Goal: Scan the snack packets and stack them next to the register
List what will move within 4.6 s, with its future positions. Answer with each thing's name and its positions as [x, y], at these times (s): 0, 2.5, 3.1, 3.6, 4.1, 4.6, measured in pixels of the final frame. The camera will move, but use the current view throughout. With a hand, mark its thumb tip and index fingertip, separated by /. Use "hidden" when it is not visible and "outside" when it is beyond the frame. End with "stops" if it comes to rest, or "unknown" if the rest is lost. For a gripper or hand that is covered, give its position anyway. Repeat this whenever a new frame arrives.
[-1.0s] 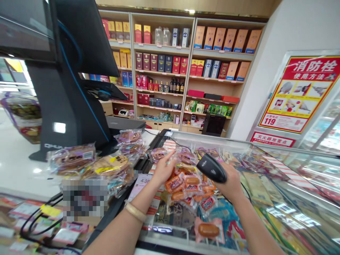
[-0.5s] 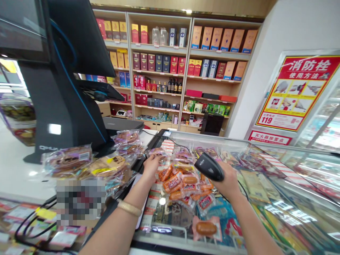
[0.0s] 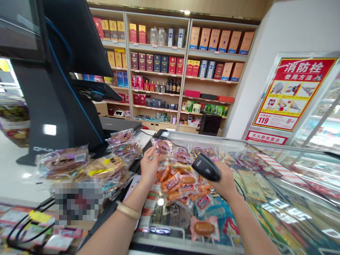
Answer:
blue-trimmed clear snack packet: hidden [151, 148] [158, 147] [161, 151] [165, 150] [185, 155]

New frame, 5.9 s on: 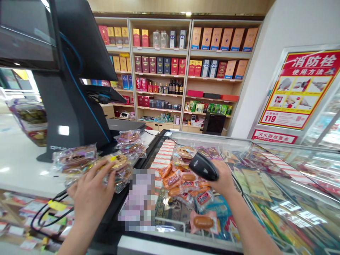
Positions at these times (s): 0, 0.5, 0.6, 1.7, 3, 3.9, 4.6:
black handheld barcode scanner: [203, 167] [203, 169] [201, 171] [200, 171] [195, 179] [196, 176] [197, 177]
yellow-trimmed clear snack packet: [113, 164] [132, 162] [144, 167] [162, 165] [163, 162] stops
purple-trimmed clear snack packet: hidden [114, 167] [114, 167] [114, 167] [158, 172] [161, 195] [161, 195]
left hand: [114, 171]/[115, 163] [128, 183]/[132, 180] [138, 187]/[144, 185] [160, 176]/[160, 165] [147, 189]/[154, 187] [134, 185]/[133, 174] [123, 177]/[124, 170]
right hand: [202, 172]/[203, 167] [202, 174]/[201, 167] [200, 176]/[200, 169] [199, 176]/[201, 173] [192, 187]/[195, 178] [193, 183]/[196, 174] [193, 183]/[195, 175]

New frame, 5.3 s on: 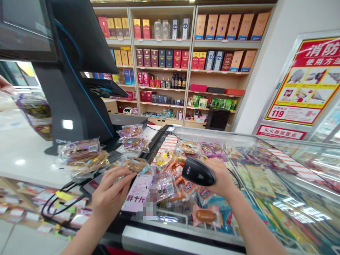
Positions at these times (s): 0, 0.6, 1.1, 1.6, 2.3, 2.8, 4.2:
blue-trimmed clear snack packet: [134, 165] [165, 175] [171, 172] [172, 177] stops
blue-trimmed clear snack packet: hidden [124, 167] [124, 167] [124, 167] [132, 161] [158, 165] [172, 168]
left hand: [130, 177]/[136, 177] [144, 201]/[159, 197] [158, 186]/[166, 187] [131, 180]/[126, 163] [125, 178]/[140, 171] [146, 193]/[165, 186] [119, 182]/[120, 170]

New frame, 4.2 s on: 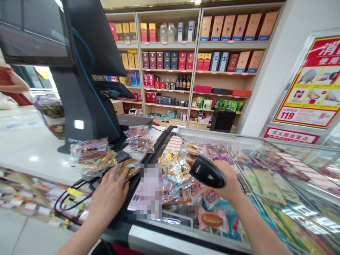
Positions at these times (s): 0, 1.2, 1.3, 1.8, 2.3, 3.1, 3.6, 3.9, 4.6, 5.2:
black handheld barcode scanner: [207, 172] [207, 173] [207, 174] [212, 169] [215, 166] [215, 168] [215, 169] [214, 170] [205, 176] [211, 167]
blue-trimmed clear snack packet: [129, 169] [148, 169] [152, 169] [166, 170] [180, 160] [183, 166] stops
purple-trimmed clear snack packet: [90, 148] [90, 148] [90, 148] [90, 148] [90, 148] [90, 148] [90, 148] [88, 149] [136, 146] [161, 150]
left hand: [125, 181]/[127, 169] [150, 176]/[151, 169] [157, 177]/[158, 170] [161, 165]/[162, 161] [176, 165]/[171, 151] [169, 175]/[185, 170] [104, 151]/[95, 137] [90, 156]/[86, 137] [133, 160]/[138, 136] [160, 160]/[161, 136]
right hand: [202, 179]/[204, 170] [203, 179]/[204, 169] [203, 179]/[205, 172] [207, 177]/[210, 167] [212, 171]/[213, 166] [212, 172]/[214, 164] [211, 174]/[214, 168] [211, 173]/[214, 169] [203, 180]/[205, 171] [207, 174]/[210, 166]

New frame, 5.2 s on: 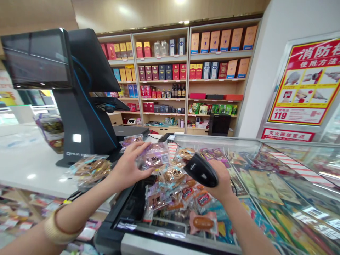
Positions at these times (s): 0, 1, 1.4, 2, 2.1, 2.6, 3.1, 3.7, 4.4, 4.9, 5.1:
black handheld barcode scanner: [201, 171] [205, 171] [203, 172] [196, 179] [195, 180] [196, 179] [203, 173] [201, 174] [202, 172] [200, 181] [200, 179]
purple-trimmed clear snack packet: [153, 157] [173, 168] [173, 168] [173, 168] [173, 168] [173, 168] hidden hidden hidden hidden hidden
blue-trimmed clear snack packet: [89, 168] [93, 166] [94, 168] [140, 166] [145, 167] [156, 171] [172, 163] [174, 165] stops
yellow-trimmed clear snack packet: hidden hidden hidden [92, 171] [92, 171] [92, 171] [92, 171] [96, 168] [99, 161] [157, 171] [162, 171]
left hand: [151, 167]/[153, 144] [105, 163]/[88, 151] [97, 168]/[81, 157] [137, 175]/[142, 149] [142, 177]/[150, 151] [151, 178]/[159, 151] [175, 170]/[171, 148] [104, 167]/[86, 158] [105, 168]/[91, 147] [148, 181]/[152, 158] [153, 184]/[159, 161]
right hand: [197, 178]/[199, 170] [202, 175]/[204, 172] [201, 176]/[203, 171] [193, 185]/[195, 177] [192, 186]/[195, 178] [193, 185]/[196, 176] [200, 177]/[201, 169] [198, 179]/[200, 171] [198, 178]/[200, 170] [197, 184]/[197, 176] [196, 184]/[197, 176]

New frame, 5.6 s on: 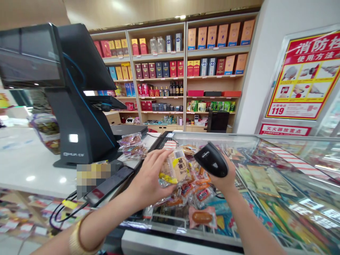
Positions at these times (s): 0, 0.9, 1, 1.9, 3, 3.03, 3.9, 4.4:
black handheld barcode scanner: [211, 160] [206, 164] [206, 165] [200, 170] [194, 180] [194, 180] [197, 179] [194, 181]
yellow-trimmed clear snack packet: [176, 169] [169, 163] [169, 163] [169, 163] [169, 163] [169, 163] hidden hidden
yellow-trimmed clear snack packet: [93, 172] [93, 172] [93, 172] [90, 172] [129, 160] [129, 157] [168, 163] [168, 163]
blue-trimmed clear snack packet: hidden hidden hidden hidden [81, 176] [81, 176] [81, 176] [86, 169]
left hand: [169, 178]/[172, 151] [145, 155]/[147, 154] [135, 162]/[136, 156] [97, 178]/[88, 161] [138, 171]/[125, 152] [138, 166]/[124, 150] [119, 166]/[111, 156] [96, 177]/[88, 159]
right hand: [206, 165]/[209, 155] [204, 167]/[205, 162] [203, 168]/[204, 162] [196, 175]/[200, 170] [192, 182]/[193, 177] [192, 181]/[193, 177] [195, 181]/[194, 174] [193, 183]/[192, 177]

